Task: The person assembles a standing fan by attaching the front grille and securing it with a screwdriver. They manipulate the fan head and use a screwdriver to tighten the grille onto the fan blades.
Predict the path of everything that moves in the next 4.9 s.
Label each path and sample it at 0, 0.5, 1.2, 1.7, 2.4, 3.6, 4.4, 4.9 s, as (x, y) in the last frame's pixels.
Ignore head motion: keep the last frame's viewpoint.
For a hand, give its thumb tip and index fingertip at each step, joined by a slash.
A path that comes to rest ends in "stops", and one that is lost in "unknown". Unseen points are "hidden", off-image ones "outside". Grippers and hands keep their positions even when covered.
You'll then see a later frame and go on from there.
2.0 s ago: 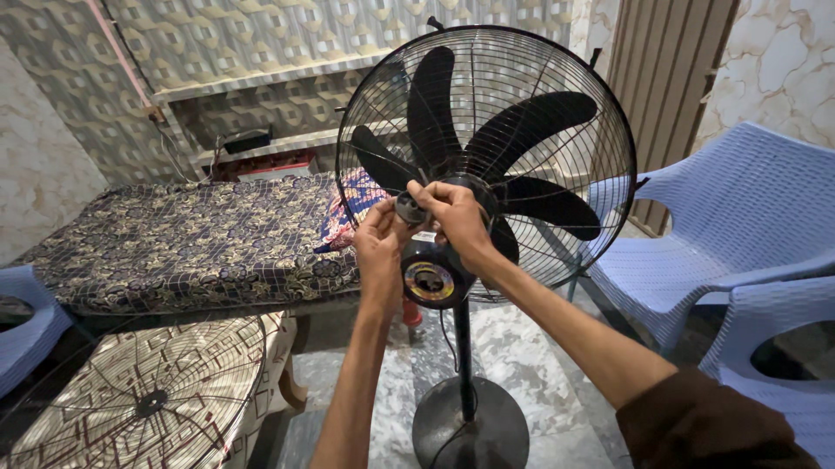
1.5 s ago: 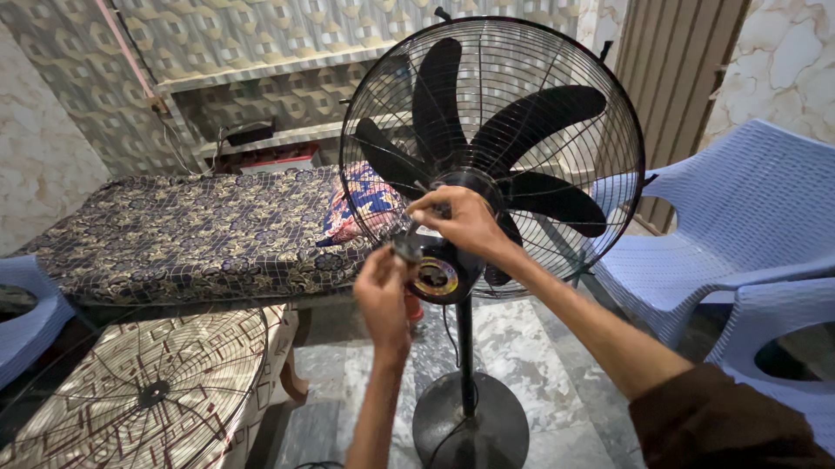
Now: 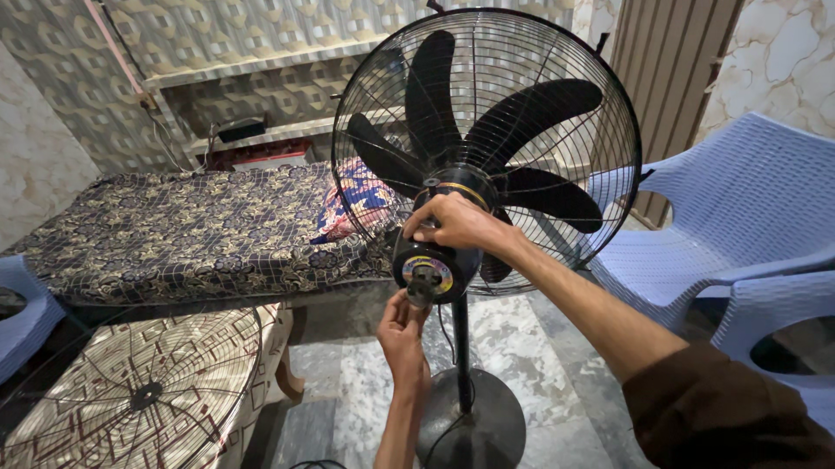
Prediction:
round black control knob: (421, 289) (424, 269) (421, 275) stops
left hand: (418, 301)/(414, 289) (423, 279)/(417, 261) (415, 285)/(412, 271) (418, 288)/(414, 283) (418, 287)/(414, 283) (421, 279)/(422, 280) (428, 276)/(423, 286) (429, 279)/(417, 289)

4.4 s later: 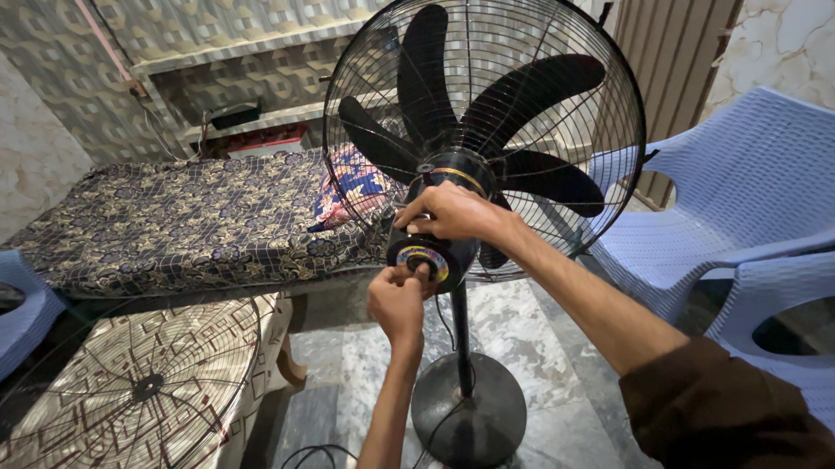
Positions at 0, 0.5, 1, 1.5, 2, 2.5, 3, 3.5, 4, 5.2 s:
left hand: (423, 264)/(418, 274) (424, 267)/(412, 278) (428, 264)/(431, 284) (428, 275)/(419, 276) (418, 277)/(416, 271) (415, 255)/(442, 264) (422, 261)/(429, 267) (431, 261)/(440, 276) (429, 262)/(438, 276) (410, 257)/(434, 280)

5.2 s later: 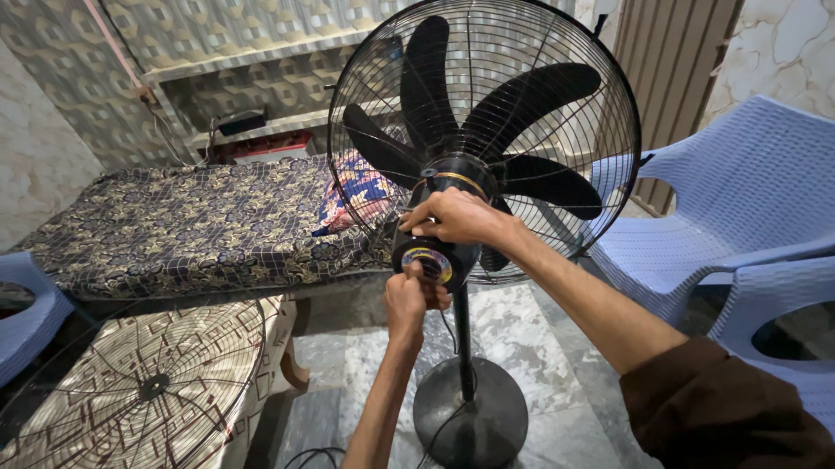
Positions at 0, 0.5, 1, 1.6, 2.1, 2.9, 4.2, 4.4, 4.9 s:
left hand: (413, 259)/(436, 281) (411, 262)/(441, 282) (437, 268)/(445, 283) (432, 264)/(439, 281) (435, 269)/(429, 286) (426, 276)/(422, 273) (427, 265)/(435, 283) (434, 267)/(442, 283) (436, 267)/(441, 273)

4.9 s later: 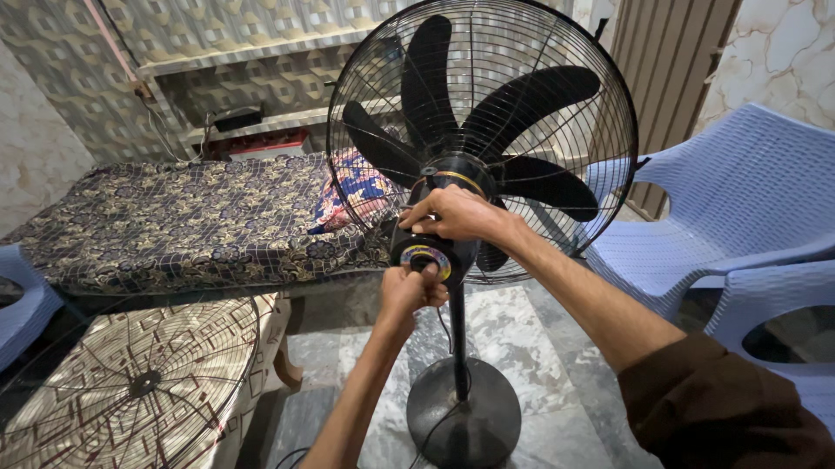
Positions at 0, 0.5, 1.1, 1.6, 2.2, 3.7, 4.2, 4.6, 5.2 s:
round black control knob: (423, 264) (424, 265) (424, 263) (423, 264) (424, 265) (426, 267) (425, 265) (431, 262) (409, 254)
left hand: (433, 266)/(438, 273) (418, 257)/(436, 284) (417, 260)/(440, 276) (431, 266)/(441, 279) (422, 261)/(434, 278) (429, 272)/(393, 243) (428, 272)/(389, 246) (481, 254)/(397, 210) (457, 251)/(386, 216)

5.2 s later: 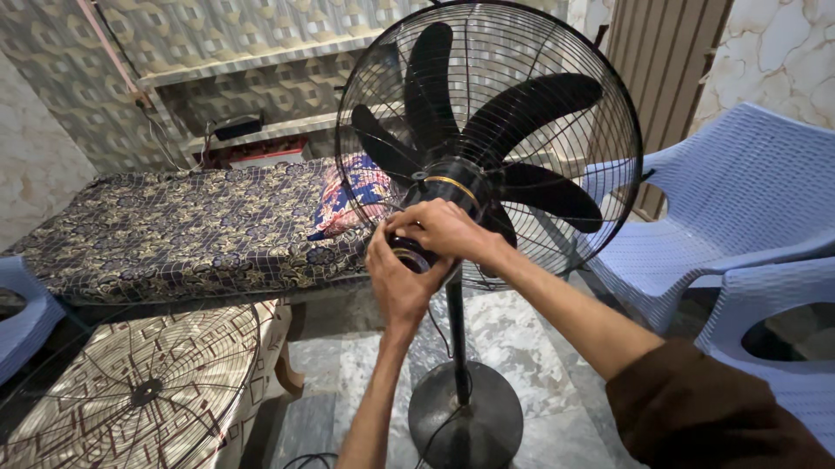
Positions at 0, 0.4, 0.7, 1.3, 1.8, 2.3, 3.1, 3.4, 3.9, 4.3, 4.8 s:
black pedestal fan: (461, 162) (467, 166) (467, 166) (467, 164) (473, 173) (472, 178) (468, 181) (469, 185) (470, 190) (464, 198) (468, 204)
green-handled screwdriver: hidden hidden hidden hidden hidden hidden hidden hidden (431, 237) (479, 186) (554, 105)
left hand: (451, 255)/(381, 222) (432, 259)/(373, 217) (421, 257)/(369, 218) (430, 256)/(370, 209) (406, 258)/(369, 209) (391, 254)/(360, 198) (402, 259)/(363, 199) (394, 267)/(359, 196) (381, 261)/(357, 187) (379, 259)/(358, 186) (359, 246)/(355, 181)
right hand: (400, 232)/(392, 226) (393, 235)/(383, 224) (392, 236)/(381, 219) (394, 238)/(381, 215) (389, 241)/(379, 211) (379, 237)/(370, 207) (381, 240)/(372, 211) (411, 216)/(397, 188) (410, 233)/(396, 210) (438, 185)/(410, 158) (503, 124)/(511, 70)

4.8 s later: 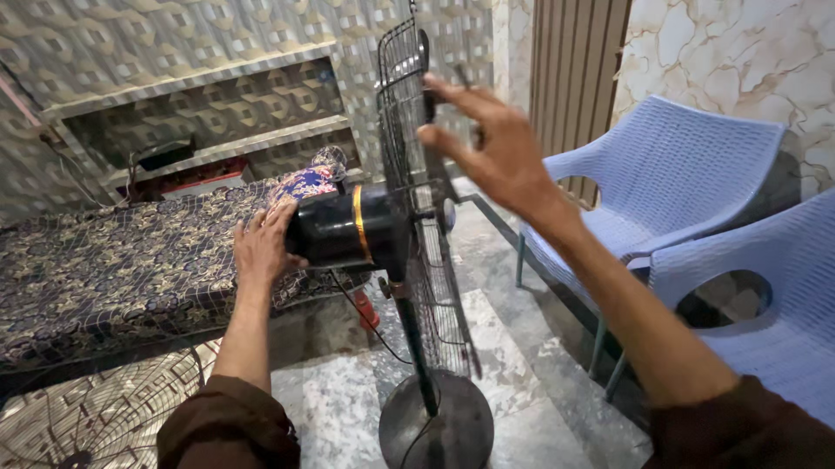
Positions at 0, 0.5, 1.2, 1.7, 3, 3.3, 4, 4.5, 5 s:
black pedestal fan: (407, 218) (399, 221) (399, 223) (405, 228) (405, 237) (398, 245) stops
green-handled screwdriver: (472, 117) (469, 139) (494, 176) (480, 184) (466, 191) (467, 193) (459, 221) (463, 245) (460, 246)
left hand: (303, 270)/(291, 203) (418, 11)/(391, 5) (380, 74)/(380, 39) (334, 114)/(348, 35) (346, 52)/(321, 48) (297, 48)/(296, 48) (287, 52)/(280, 51) (288, 56)/(280, 53) (282, 52)/(278, 48)
right hand: (426, 139)/(429, 85) (415, 138)/(425, 83) (457, 155)/(460, 134) (444, 175)/(448, 147) (431, 206)/(441, 166) (438, 206)/(448, 165) (448, 200)/(449, 176) (446, 203)/(437, 191) (444, 208)/(439, 187)

